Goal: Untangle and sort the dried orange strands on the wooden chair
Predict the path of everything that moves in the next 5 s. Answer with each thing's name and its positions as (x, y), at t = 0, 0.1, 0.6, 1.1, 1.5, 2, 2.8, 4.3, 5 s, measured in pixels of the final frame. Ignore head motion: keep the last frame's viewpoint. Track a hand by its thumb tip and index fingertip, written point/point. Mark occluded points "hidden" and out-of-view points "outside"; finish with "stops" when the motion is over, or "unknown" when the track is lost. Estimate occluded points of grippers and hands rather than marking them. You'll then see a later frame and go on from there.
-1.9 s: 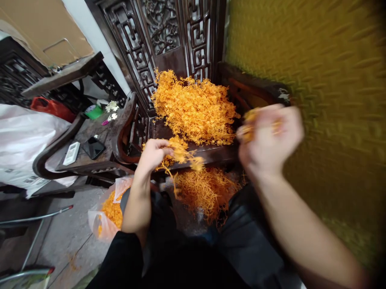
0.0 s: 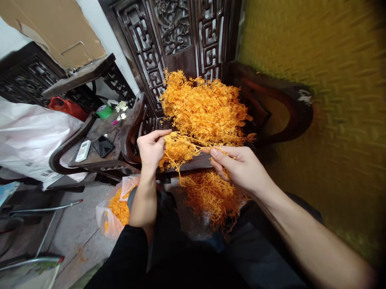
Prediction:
branched dried orange sprig: (180, 144) (180, 145) (168, 138) (173, 138) (155, 130) (179, 153) (176, 161) (175, 168) (179, 150)
handful of dried orange florets: (224, 167) (226, 166) (242, 160) (213, 164) hidden hidden (233, 155) (208, 184) (205, 177)
left hand: (162, 139)/(170, 130) (158, 137)/(165, 129) (163, 133)/(162, 134) (169, 133)/(168, 135) (149, 131)/(152, 126) (181, 143)/(180, 141) (172, 148)/(176, 143) (168, 152)/(173, 151) (171, 139)/(175, 136)
right hand: (209, 149)/(219, 171) (218, 146)/(221, 163) (233, 144)/(219, 132) (192, 164)/(194, 165) (186, 165)/(190, 181) (188, 154)/(188, 146) (218, 146)/(211, 129) (197, 170)/(206, 184) (194, 165)/(185, 158)

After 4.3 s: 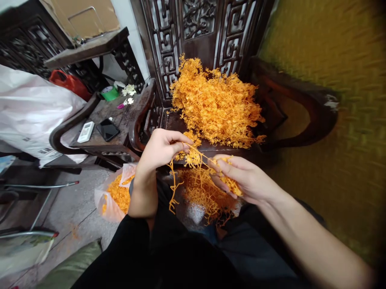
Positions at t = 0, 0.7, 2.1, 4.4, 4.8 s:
branched dried orange sprig: (191, 158) (193, 141) (210, 140) hidden hidden
handful of dried orange florets: (228, 178) (222, 171) (217, 163) hidden (249, 168)
left hand: (182, 142)/(189, 141) (187, 128)/(191, 126) (210, 151)/(213, 150) unknown
right hand: (218, 163)/(224, 178) (213, 158)/(201, 149) (209, 145)/(204, 146) unknown

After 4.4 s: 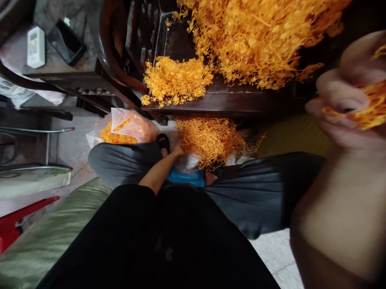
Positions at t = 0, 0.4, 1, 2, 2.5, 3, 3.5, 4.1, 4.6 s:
handful of dried orange florets: hidden (302, 93) (206, 48) (164, 73) hidden hidden hidden hidden hidden

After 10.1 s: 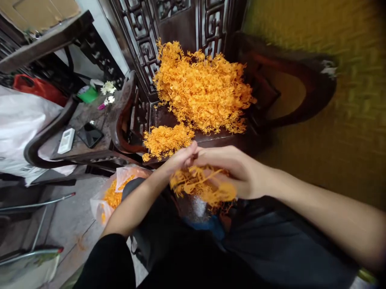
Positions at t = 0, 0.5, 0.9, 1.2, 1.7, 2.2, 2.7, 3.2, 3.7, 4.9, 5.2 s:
long leafy dried orange sprig: (202, 183) (199, 161) (208, 181) (198, 166) (201, 165) (176, 179) (189, 171) (190, 167) (192, 170) (196, 178) (195, 180)
left hand: (198, 142)/(208, 152) (199, 152)/(184, 146) (210, 173)/(202, 168) (197, 157)/(188, 150) (206, 169)/(203, 154) (177, 137)/(177, 139) (194, 152)/(192, 153) (194, 143)/(189, 153) (201, 153)/(193, 161) (209, 169)/(199, 176) (211, 167)/(202, 173)
right hand: (204, 179)/(194, 177) (222, 181)/(193, 180) (220, 171)/(200, 155) (210, 171)/(202, 159) (207, 142)/(206, 143) (202, 157)/(198, 152) (207, 143)/(202, 145) (196, 149)/(201, 152) (202, 150)/(196, 147) (197, 163)/(193, 155) (234, 110)/(236, 117)

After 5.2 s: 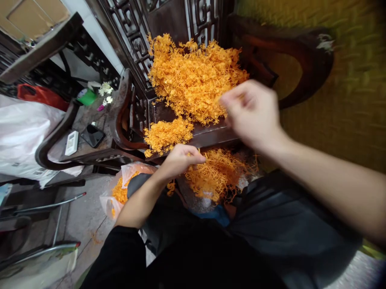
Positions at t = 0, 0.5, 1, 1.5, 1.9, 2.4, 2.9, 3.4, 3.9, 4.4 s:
long leafy dried orange sprig: (193, 169) (190, 154) (190, 156) (192, 159) (192, 152) (188, 149) (205, 153) (192, 164) (195, 159) (188, 149)
left hand: (208, 156)/(200, 162) (190, 132)/(187, 135) (186, 132)/(182, 135) (184, 130)/(187, 132) (189, 138)/(186, 130) (190, 140)/(186, 139) (193, 140)/(179, 143) (193, 142)/(186, 144) (181, 129)/(175, 135) (178, 125)/(174, 130)
right hand: (225, 97)/(227, 103) (195, 138)/(192, 134) (193, 143)/(199, 146) (189, 144)/(183, 145) (193, 140)/(191, 138) (189, 150)/(190, 136) (200, 126)/(201, 131) (200, 134)/(204, 137) (203, 131)/(199, 134) (187, 153)/(186, 145)

